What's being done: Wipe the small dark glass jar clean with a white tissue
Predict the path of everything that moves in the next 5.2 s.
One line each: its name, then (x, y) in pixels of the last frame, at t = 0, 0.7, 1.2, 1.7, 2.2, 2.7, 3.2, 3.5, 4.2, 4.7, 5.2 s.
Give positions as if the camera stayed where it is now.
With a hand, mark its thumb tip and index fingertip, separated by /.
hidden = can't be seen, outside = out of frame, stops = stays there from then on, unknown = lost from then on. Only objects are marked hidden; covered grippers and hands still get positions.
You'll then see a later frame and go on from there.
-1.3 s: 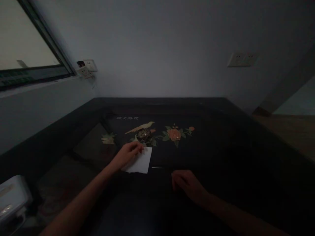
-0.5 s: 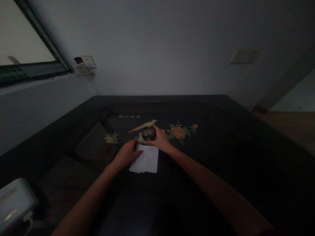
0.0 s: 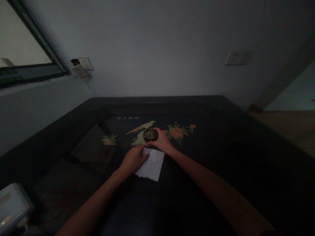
small dark glass jar: (151, 136) (184, 142) (180, 141) (180, 140) (184, 138) (186, 137) (183, 145) (181, 145) (184, 144) (186, 141) (183, 142)
white tissue: (151, 165) (181, 173) (177, 169) (178, 169) (177, 167) (158, 144) (175, 148) (177, 157) (184, 151) (184, 151) (180, 145)
left hand: (147, 154)/(148, 151) (176, 159)/(175, 151) (172, 159)/(171, 145) (172, 160)/(173, 149) (173, 155)/(171, 156) (153, 139)/(153, 140) (171, 157)/(179, 151) (176, 164)/(184, 155) (175, 149)/(186, 140) (181, 155)/(186, 151) (170, 152)/(183, 141)
right hand: (148, 144)/(152, 130) (181, 149)/(183, 134) (177, 151)/(182, 130) (177, 150)/(182, 130) (180, 147)/(183, 131) (193, 139)/(183, 131) (187, 140)/(177, 139) (187, 142)/(177, 140) (190, 137)/(180, 140) (191, 137)/(180, 141) (189, 136)/(181, 138)

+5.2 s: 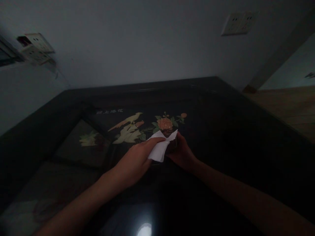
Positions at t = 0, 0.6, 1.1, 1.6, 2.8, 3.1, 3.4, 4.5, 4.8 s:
small dark glass jar: (166, 140) (164, 144) (165, 146) stops
white tissue: (161, 145) (166, 155) (156, 154) (165, 159) (165, 158) (166, 160) (161, 157) (165, 158) (159, 155)
left hand: (148, 155)/(166, 140) (162, 166)/(173, 154) (155, 161)/(163, 155) (159, 171)/(169, 165) (163, 171)/(170, 162) (163, 172)/(173, 160) (161, 166)/(168, 153) (160, 171)/(168, 164) (158, 165)/(163, 152)
right hand: (174, 130)/(164, 134) (173, 134)/(160, 140) (171, 137)/(157, 140) (171, 139)/(158, 140) (172, 137)/(159, 139) (172, 136)/(159, 139) (172, 135)/(159, 139) (170, 137)/(157, 139) (171, 137)/(158, 139)

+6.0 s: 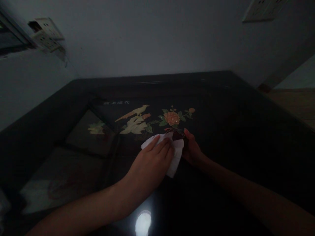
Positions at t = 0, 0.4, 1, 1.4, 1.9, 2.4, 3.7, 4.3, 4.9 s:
white tissue: (168, 149) (176, 156) (171, 152) (170, 153) (178, 151) (166, 149) (167, 151) (179, 152) (168, 151)
left hand: (168, 157)/(174, 148) (175, 167)/(181, 157) (170, 159)/(175, 150) (169, 159)/(174, 149) (178, 164)/(185, 157) (166, 155)/(172, 148) (167, 159)/(172, 146) (180, 169)/(183, 159) (168, 158)/(173, 147)

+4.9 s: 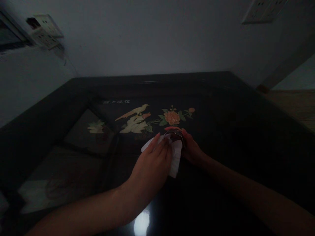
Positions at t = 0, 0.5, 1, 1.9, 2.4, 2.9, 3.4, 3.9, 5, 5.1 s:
white tissue: (168, 150) (179, 150) (170, 152) (177, 147) (170, 151) (173, 152) (170, 144) (178, 148) (178, 153) (181, 155)
left hand: (168, 157)/(173, 146) (177, 162)/(182, 156) (169, 158)/(174, 149) (176, 159)/(182, 159) (168, 158)/(173, 153) (167, 155)/(168, 156) (161, 149)/(166, 148) (173, 156)/(180, 155) (172, 159)/(178, 152) (173, 162)/(180, 156)
right hand: (180, 128)/(167, 130) (182, 128)/(168, 129) (180, 128)/(168, 131) (183, 126)/(169, 129) (180, 127)/(167, 132) (183, 124)/(167, 133) (177, 141)/(167, 127) (185, 129)/(169, 131) stops

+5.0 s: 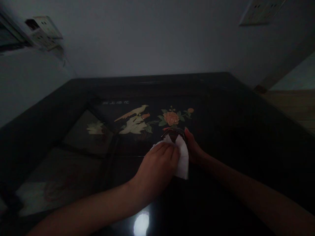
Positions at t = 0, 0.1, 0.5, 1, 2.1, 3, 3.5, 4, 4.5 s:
white tissue: (177, 153) (181, 155) (180, 151) (172, 154) (179, 152) (180, 153) (177, 148) (173, 153) (170, 149)
left hand: (172, 159)/(177, 152) (173, 162)/(180, 156) (177, 162)/(186, 166) (168, 158)/(174, 147) (174, 166)/(178, 163) (170, 163)/(179, 157) (177, 157)/(183, 160) (169, 158)/(175, 148) (168, 155)/(174, 144)
right hand: (184, 127)/(163, 132) (184, 127)/(164, 132) (185, 128)/(166, 132) (181, 130)/(165, 133) (184, 129)/(166, 131) (183, 129)/(166, 130) (184, 128)/(167, 130) (181, 128)/(165, 130) (178, 128)/(164, 130)

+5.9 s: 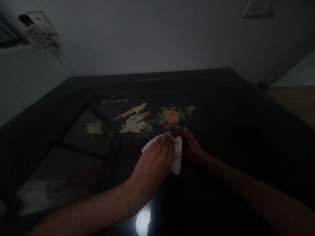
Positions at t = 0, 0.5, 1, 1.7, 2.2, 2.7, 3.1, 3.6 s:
white tissue: (169, 149) (178, 149) (179, 150) (172, 152) (176, 146) (179, 154) (175, 150) (169, 137)
left hand: (168, 154)/(174, 143) (175, 159)/(178, 161) (173, 160)/(178, 159) (169, 158)/(175, 146) (180, 151)/(183, 161) (170, 157)/(175, 157) (167, 154)/(169, 156) (175, 144)/(169, 148)

